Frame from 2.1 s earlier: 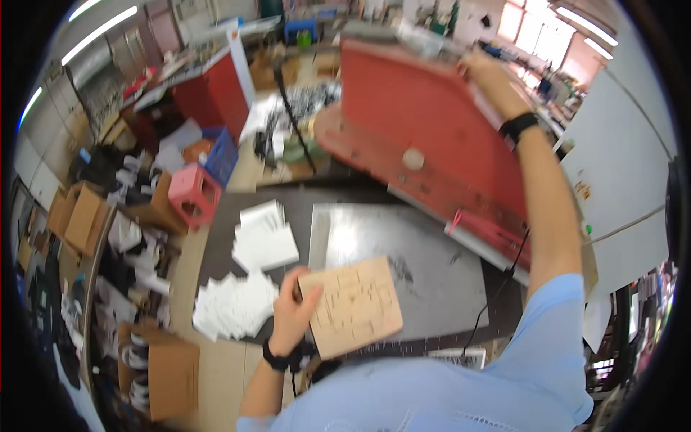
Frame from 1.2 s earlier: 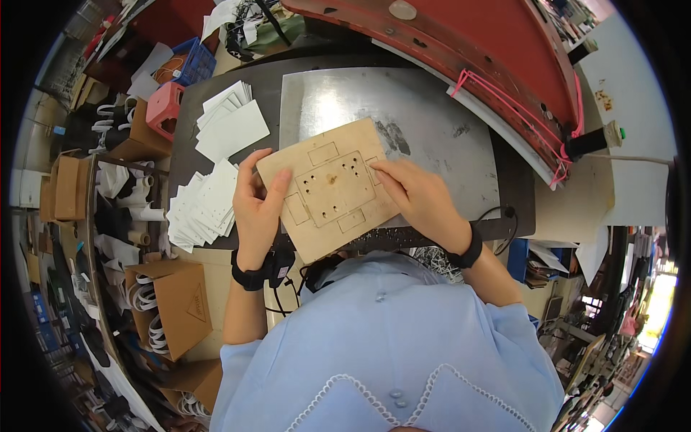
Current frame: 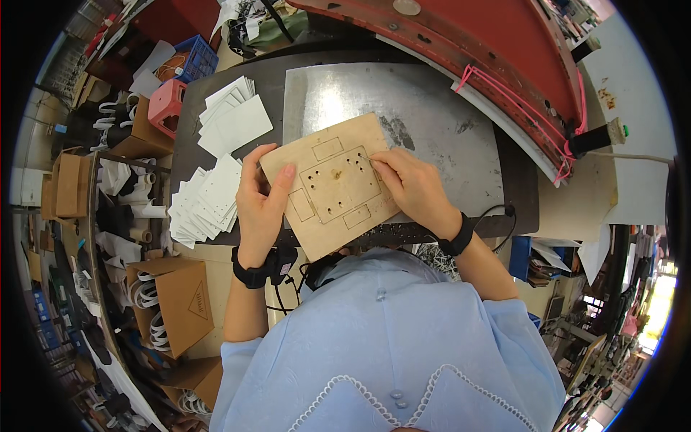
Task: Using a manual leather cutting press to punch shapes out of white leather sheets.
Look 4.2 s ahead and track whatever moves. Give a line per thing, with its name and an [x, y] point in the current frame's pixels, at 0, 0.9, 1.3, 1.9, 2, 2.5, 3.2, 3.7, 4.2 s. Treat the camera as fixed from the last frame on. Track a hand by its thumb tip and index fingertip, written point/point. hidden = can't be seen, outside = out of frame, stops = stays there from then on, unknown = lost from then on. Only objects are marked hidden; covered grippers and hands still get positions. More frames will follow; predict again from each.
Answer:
thin metal pin: hidden hidden [372, 168] [369, 168] [368, 168] [373, 170] [337, 191] stops
left hand: [290, 167]/[276, 148] [298, 167]/[285, 148] [301, 166]/[286, 148] [301, 168]/[288, 147] [301, 168]/[287, 148] [302, 166]/[289, 148] [305, 166]/[291, 145] stops
right hand: [379, 167]/[376, 160] [387, 174]/[384, 166] [384, 178]/[380, 168] [379, 178]/[375, 169] [378, 178]/[375, 169] [382, 179]/[378, 169] [351, 205]/[344, 192] [351, 206]/[347, 192] [356, 207]/[350, 195]

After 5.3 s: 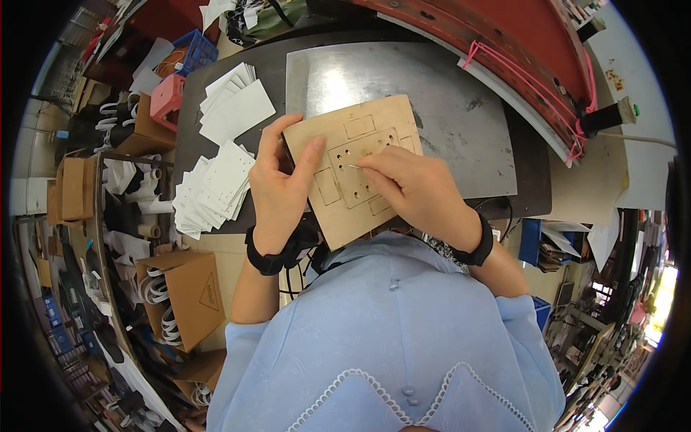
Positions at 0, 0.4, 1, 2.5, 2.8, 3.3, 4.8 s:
wooden cutting die board: [357, 167] [358, 168] [359, 169] [362, 166] [360, 164] [361, 166] [373, 169]
thin metal pin: [353, 166] [352, 167] [442, 125] [389, 185] hidden hidden hidden
left hand: [319, 141]/[300, 119] [318, 142]/[299, 120] [315, 141]/[297, 122] [311, 139]/[293, 123] [310, 140]/[293, 124] [310, 144]/[295, 130] [321, 176]/[304, 142]
right hand: [372, 176]/[364, 167] [369, 176]/[362, 167] [436, 136]/[433, 136] [391, 194]/[403, 188] [401, 165]/[414, 166] [449, 153]/[449, 155] [452, 106]/[448, 101]

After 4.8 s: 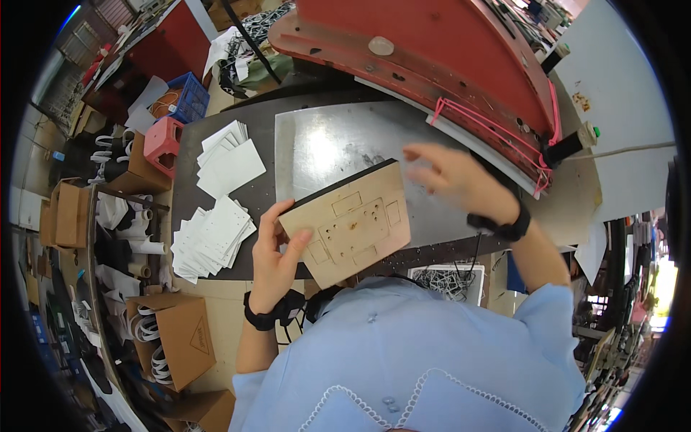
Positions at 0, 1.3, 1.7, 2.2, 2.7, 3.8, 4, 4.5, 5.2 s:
wooden cutting die board: [350, 225] [386, 232] [388, 193] [380, 191] [377, 186] stops
white leather sheet: [234, 168] [234, 168] [234, 168] [234, 168] [239, 167] [415, 199] [398, 185] [380, 182] [379, 182]
left hand: [306, 232]/[290, 203] [326, 268]/[330, 244] [329, 235]/[340, 214] [347, 240]/[340, 218] [240, 181]/[223, 167] [344, 206]/[343, 189] [347, 203]/[348, 184] [351, 202]/[353, 180] [355, 200]/[355, 172]
right hand: [414, 165]/[413, 159] [448, 248]/[446, 227] [443, 217]/[440, 198] [422, 231]/[432, 202] [438, 224]/[440, 210] [440, 204]/[437, 202] [427, 189]/[425, 187] [405, 181]/[406, 182] [406, 187]/[404, 176]

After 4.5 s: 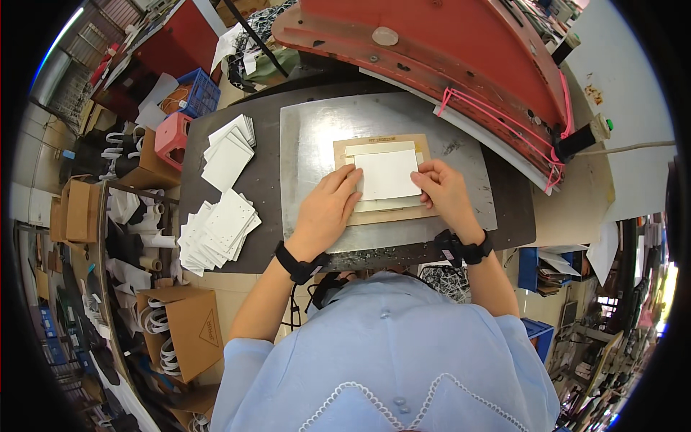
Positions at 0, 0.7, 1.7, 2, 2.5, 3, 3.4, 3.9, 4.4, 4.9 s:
red press swing head: [459, 59] [459, 59] [458, 58] [450, 72] [439, 106] [418, 115] [411, 122] [432, 113] [458, 87] [457, 61]
left hand: [358, 195]/[359, 173] [361, 193]/[362, 164] [360, 258]/[369, 247] [414, 272]/[428, 257] [470, 298]/[468, 215] [245, 278]/[298, 258] [247, 279]/[296, 262] [447, 355]/[456, 209] [368, 218]/[369, 191] [361, 216]/[362, 187]
right hand: [413, 174]/[415, 175] [415, 181]/[412, 169] [569, 122]/[576, 118] [549, 172]/[569, 150] [609, 164]/[606, 144] [588, 161]/[566, 152] [575, 171]/[555, 167] [609, 134]/[598, 120] [603, 184]/[573, 149] [433, 190]/[440, 176]

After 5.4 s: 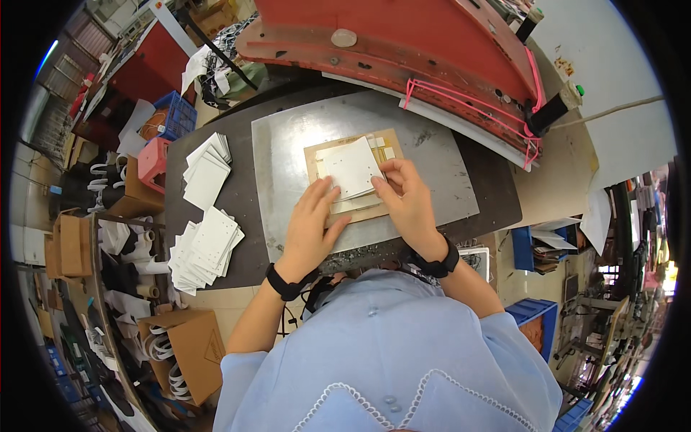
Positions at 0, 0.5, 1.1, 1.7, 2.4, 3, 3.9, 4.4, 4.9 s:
red press swing head: [419, 52] [419, 52] [419, 52] [419, 52] [419, 52] [419, 52] [419, 52] [465, 76] [416, 50]
white leather sheet: [352, 168] [318, 207] [218, 246] stops
white leather sheet: [205, 184] [205, 184] [205, 184] [192, 176] [379, 188] [359, 172] stops
left hand: [342, 216]/[332, 185] [289, 215]/[286, 198] [201, 209]/[179, 195] [176, 189]/[169, 189] [327, 201]/[321, 181] [332, 200]/[328, 178] [340, 195]/[335, 165] [279, 194]/[262, 167] [348, 254]/[354, 243]
right hand: [376, 182]/[381, 172] [426, 195]/[419, 191] [447, 292]/[450, 294] [443, 283]/[446, 285] [401, 172]/[393, 174] [382, 160]/[383, 163] [386, 181]/[382, 160] [560, 91]/[562, 85] [544, 103]/[553, 96]

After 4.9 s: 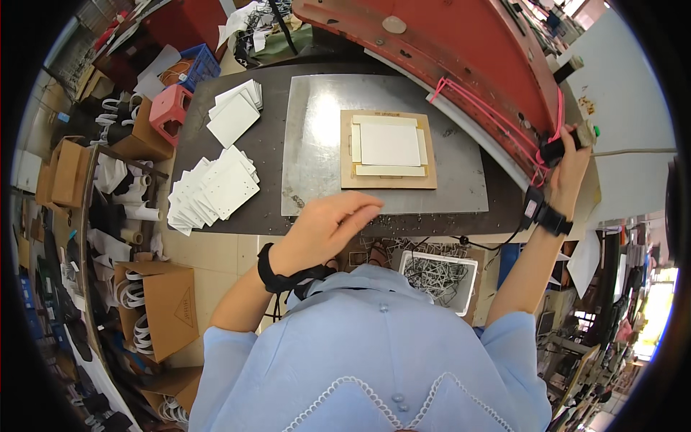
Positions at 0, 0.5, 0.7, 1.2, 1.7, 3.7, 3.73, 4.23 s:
red press swing head: [459, 54] [444, 85] [437, 85] [418, 81] [410, 89] [461, 53] stops
white leather sheet: [390, 144] hidden hidden hidden hidden [370, 163] [369, 168] [395, 258]
left hand: [369, 211]/[376, 204] [447, 254]/[461, 161] [447, 257]/[444, 146] [237, 184]/[262, 134] [203, 206]/[273, 182] [375, 175]/[369, 131] [374, 180]/[370, 136] [401, 248]/[416, 224]
right hand: [563, 126]/[572, 123] [600, 169]/[600, 151] [595, 140]/[584, 122] [570, 149]/[554, 135] [560, 152]/[544, 147] [410, 166]/[407, 160] [412, 169]/[408, 162] [445, 179]/[438, 171]

